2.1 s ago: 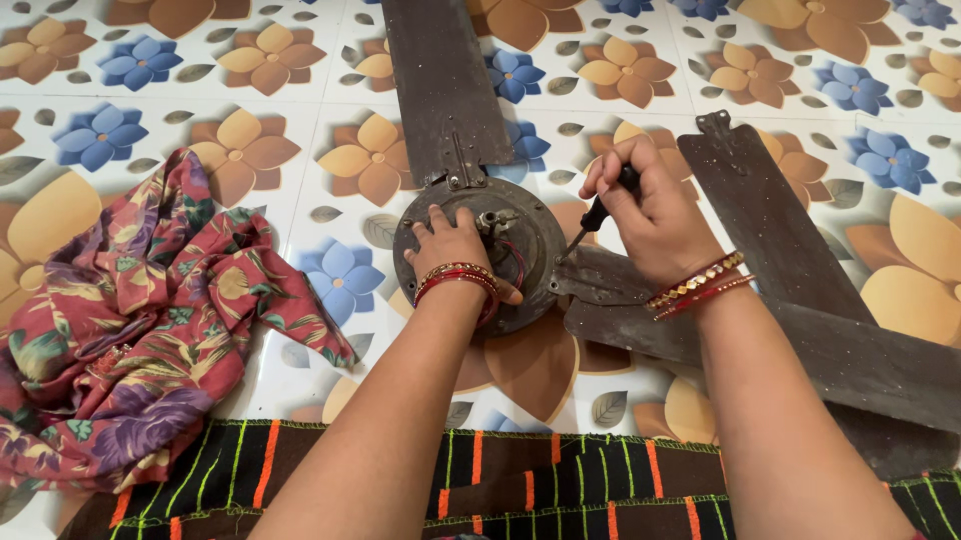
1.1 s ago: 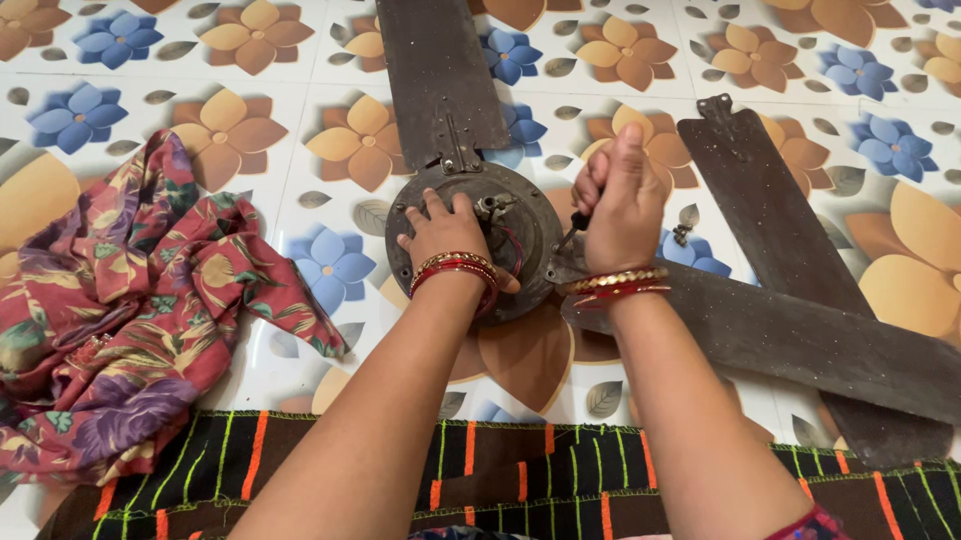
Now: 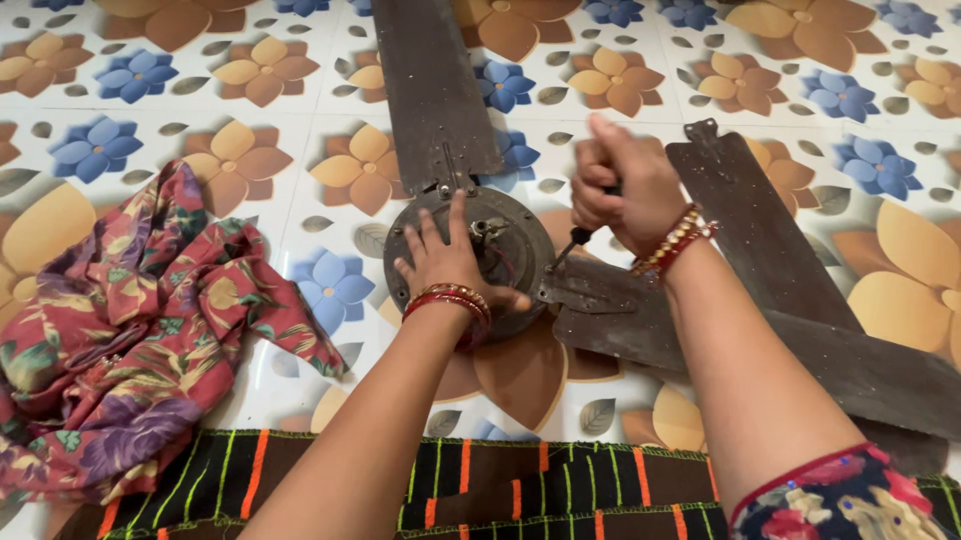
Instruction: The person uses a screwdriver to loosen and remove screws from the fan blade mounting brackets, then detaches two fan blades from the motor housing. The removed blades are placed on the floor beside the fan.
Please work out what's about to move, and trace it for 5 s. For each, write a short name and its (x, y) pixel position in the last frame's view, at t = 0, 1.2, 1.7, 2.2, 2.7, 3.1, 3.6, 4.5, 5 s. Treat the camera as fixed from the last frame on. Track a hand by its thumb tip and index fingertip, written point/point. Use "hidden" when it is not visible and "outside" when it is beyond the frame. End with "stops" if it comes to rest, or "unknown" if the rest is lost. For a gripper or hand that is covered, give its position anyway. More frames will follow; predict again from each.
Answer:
black-handled screwdriver: (583, 231) (579, 217) stops
left hand: (513, 304)/(457, 194) (581, 241)/(581, 216) (579, 241)/(578, 215) (581, 242)/(577, 214) (576, 231)/(584, 206) (575, 231)/(568, 205) (575, 243)/(582, 224) (576, 235)/(560, 211) (573, 236)/(571, 215)
right hand: (599, 113)/(619, 180) (583, 192)/(583, 177) (578, 195)/(576, 179) (572, 188)/(583, 157) (583, 189)/(588, 166) (582, 169)/(565, 155) (587, 99)/(598, 158) (631, 109)/(602, 165) (616, 118)/(577, 168)

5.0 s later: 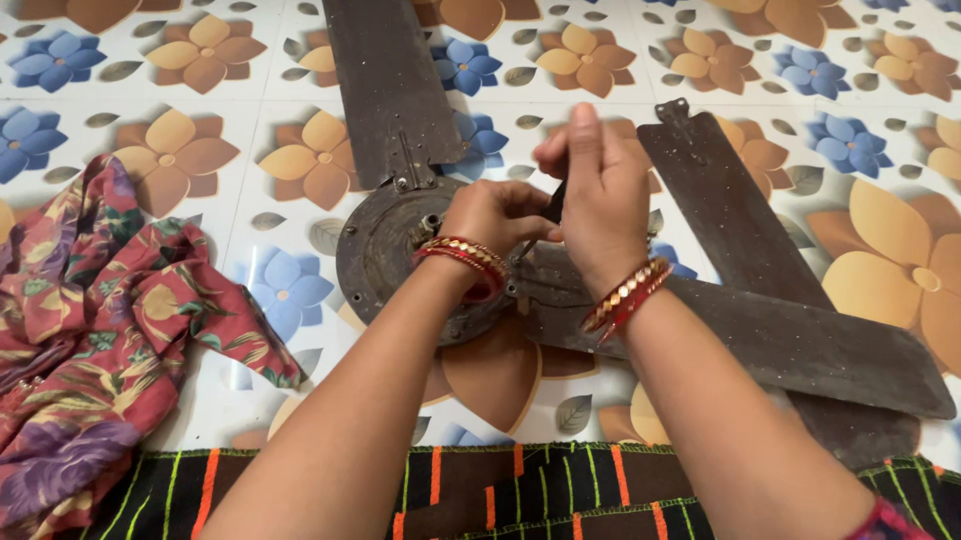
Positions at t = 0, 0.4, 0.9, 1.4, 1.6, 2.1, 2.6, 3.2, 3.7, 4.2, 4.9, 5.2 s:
black-handled screwdriver: (554, 208) (542, 219) (542, 216) (541, 209) (543, 217) (541, 216) (539, 212) (543, 213) (531, 200) (573, 185) (479, 296) (471, 332)
small metal screw: hidden hidden hidden hidden hidden hidden hidden hidden hidden (527, 266) (522, 252) (520, 246)
left hand: (551, 233)/(548, 212) (549, 244)/(555, 234) (551, 248)/(549, 226) (552, 230)/(527, 202) (550, 239)/(554, 218) (552, 237)/(555, 214) (558, 238)/(529, 197) (561, 236)/(551, 208) (546, 219)/(519, 190) (508, 243)/(509, 220) (504, 310)/(493, 312) (469, 361)/(466, 352)
right hand: (591, 111)/(552, 164) (549, 106)/(559, 178) (547, 108)/(552, 174) (584, 100)/(559, 163) (553, 93)/(561, 169) (565, 99)/(562, 175) (589, 99)/(567, 161) (583, 86)/(566, 163) (550, 109)/(536, 127) (594, 158)/(602, 142) (567, 269)/(568, 261) (533, 255)/(535, 245)

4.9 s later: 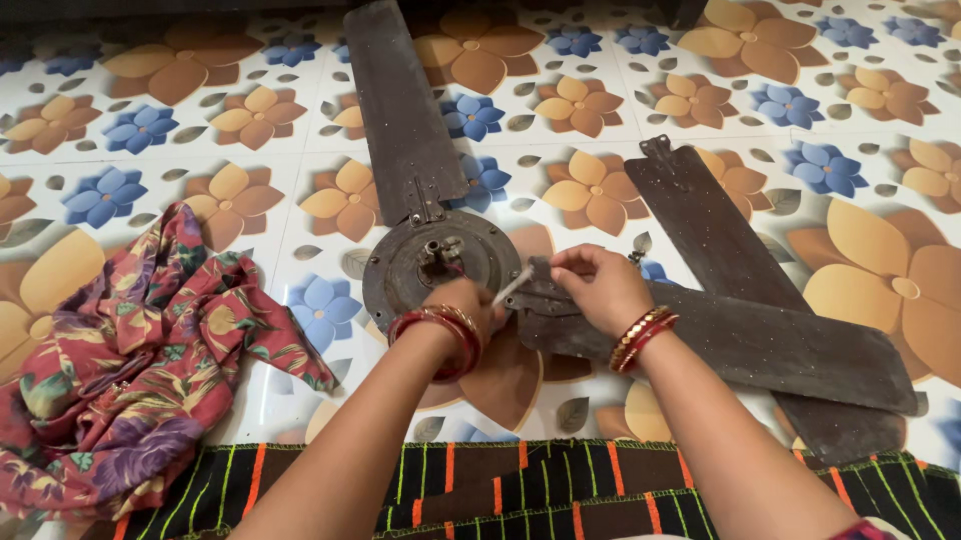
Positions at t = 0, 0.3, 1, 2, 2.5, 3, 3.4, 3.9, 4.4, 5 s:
black-handled screwdriver: (483, 307) (478, 342) (486, 406) (486, 406) (486, 406) (486, 406) (486, 406) (486, 406) (486, 406) hidden
small metal screw: (512, 259) (510, 254) (513, 259) (516, 264) (514, 263) (514, 259) (588, 225) (627, 240) (627, 243) (646, 247)
dark brown fan blade: (718, 336) (718, 336) (718, 336) (718, 336) (718, 336) (718, 336) (718, 336) (718, 336) (706, 307) (714, 317)
left hand: (499, 313)/(491, 316) (471, 362)/(469, 355) (474, 321)/(465, 226) (479, 335)/(467, 245) (480, 336)/(469, 245) (478, 335)/(468, 246) (484, 334)/(473, 252) (581, 269)/(566, 238) (555, 269)/(546, 247) (581, 310)/(568, 266)
right hand: (554, 273)/(556, 266) (524, 263)/(526, 254) (511, 257)/(522, 255) (521, 254)/(521, 251) (525, 257)/(518, 247) (524, 261)/(520, 250) (595, 232)/(592, 223) (636, 242)/(635, 232) (631, 244)/(632, 229) (691, 373)/(668, 260)

